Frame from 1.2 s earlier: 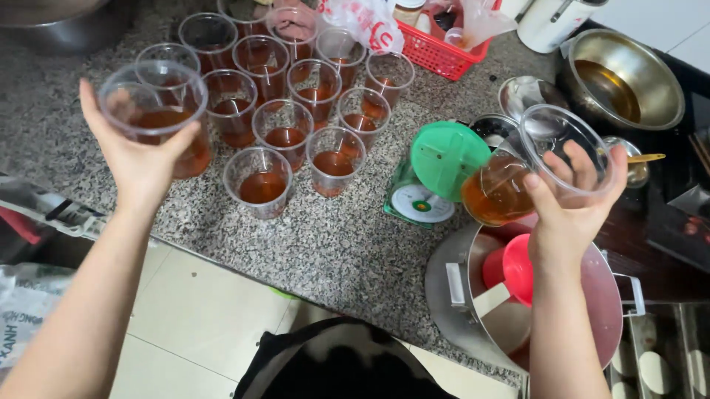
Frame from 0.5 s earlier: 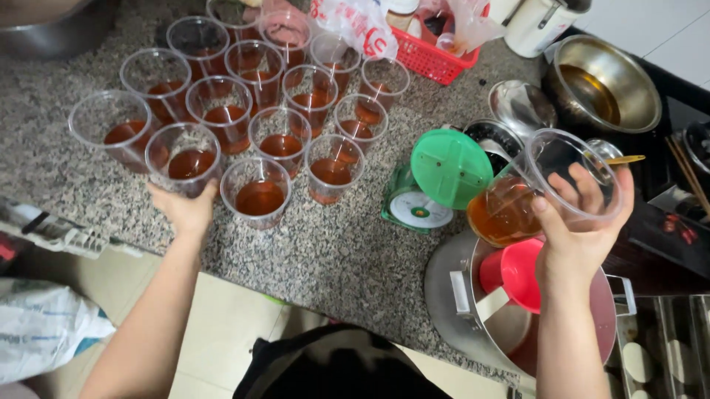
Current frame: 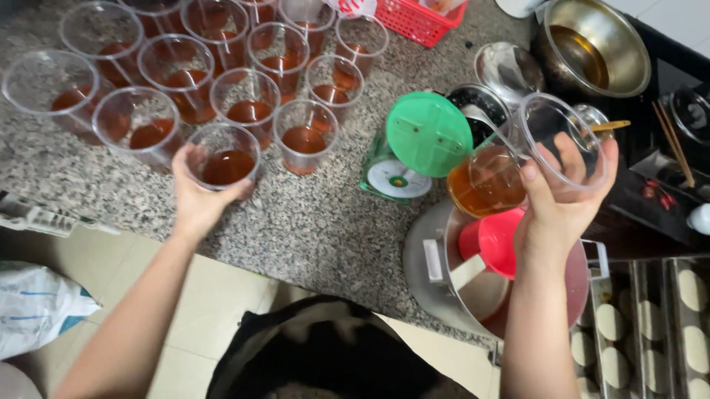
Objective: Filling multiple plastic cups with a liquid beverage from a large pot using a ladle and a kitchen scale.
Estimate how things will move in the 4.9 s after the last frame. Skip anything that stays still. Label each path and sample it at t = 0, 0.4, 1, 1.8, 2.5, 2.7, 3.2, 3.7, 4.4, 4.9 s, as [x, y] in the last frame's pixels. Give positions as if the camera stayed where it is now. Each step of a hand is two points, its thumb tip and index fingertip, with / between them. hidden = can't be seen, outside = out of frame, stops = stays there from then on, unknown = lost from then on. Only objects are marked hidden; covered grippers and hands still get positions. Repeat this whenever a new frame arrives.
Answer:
clear plastic cup of tea: [224, 162] [330, 110] [459, 91] [473, 95] [475, 104] stops
clear plastic pouring cup of tea: [526, 158] [573, 183] [604, 189] [617, 185] [619, 168] [612, 138] [597, 77] [588, 77] [574, 91] [575, 92]
left hand: [246, 184]/[188, 142] [339, 144]/[297, 50] [467, 117]/[439, 40] [471, 129]/[453, 37] [439, 145]/[402, 63] [352, 168]/[324, 136] [288, 230]/[245, 179] [290, 231]/[249, 181] stops
right hand: [527, 171]/[607, 146] [573, 196]/[660, 178] [596, 204]/[697, 185] [611, 199]/[706, 181] [601, 183]/outside [587, 157]/[704, 118] [567, 103]/[689, 19] [554, 106]/[666, 16] [550, 108]/[608, 47] [552, 108]/[610, 52]

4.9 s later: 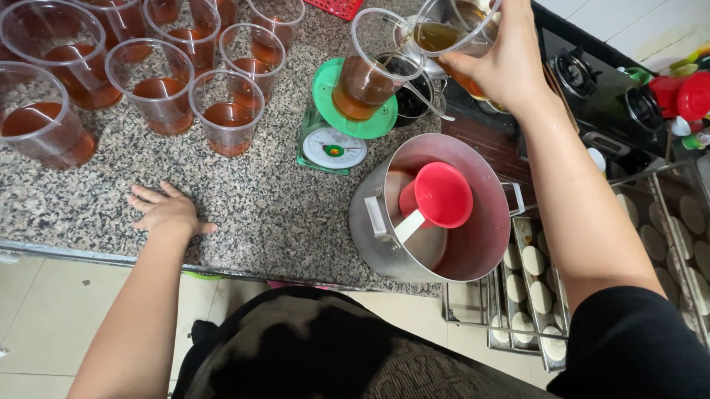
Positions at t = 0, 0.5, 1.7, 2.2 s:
clear plastic cup of tea: [376, 64] [376, 64] [374, 54] [429, 26]
clear plastic pouring cup of tea: [461, 39] [463, 36] [454, 125] [437, 128]
left hand: [220, 230]/[160, 180] [222, 229]/[162, 180] [380, 92]/[338, 11] [409, 84]/outside
right hand: [445, 58]/outside [446, 57]/outside [454, 141]/[497, 93] [426, 150]/[472, 99]

